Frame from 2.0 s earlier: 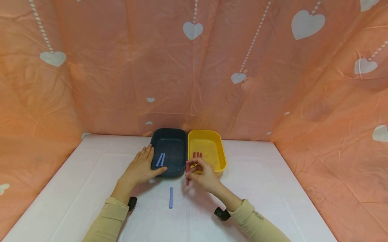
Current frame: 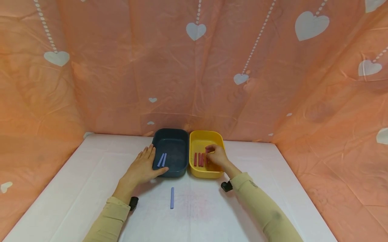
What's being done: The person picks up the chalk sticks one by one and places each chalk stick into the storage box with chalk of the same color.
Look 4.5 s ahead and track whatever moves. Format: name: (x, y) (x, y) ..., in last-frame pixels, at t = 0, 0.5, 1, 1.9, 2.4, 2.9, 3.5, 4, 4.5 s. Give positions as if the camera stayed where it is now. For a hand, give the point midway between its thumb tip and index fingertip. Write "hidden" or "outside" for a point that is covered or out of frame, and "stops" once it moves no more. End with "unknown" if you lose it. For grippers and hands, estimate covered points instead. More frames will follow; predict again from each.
right hand: (203, 153) (203, 156) (202, 157) (203, 153) (198, 155) (185, 167) (173, 188) (168, 195) (167, 198)

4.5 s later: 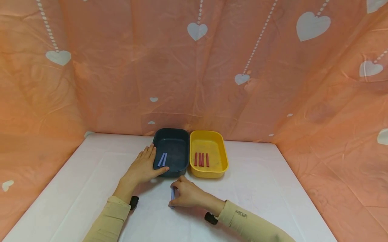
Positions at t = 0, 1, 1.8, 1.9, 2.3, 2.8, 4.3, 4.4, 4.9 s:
blue chalk stick: (173, 197) (172, 198) (172, 195) (173, 193) (173, 182) (175, 163) (159, 154) (159, 154) (157, 158)
right hand: (167, 197) (167, 194) (168, 190) (168, 188) (170, 177) (172, 158) (159, 148) stops

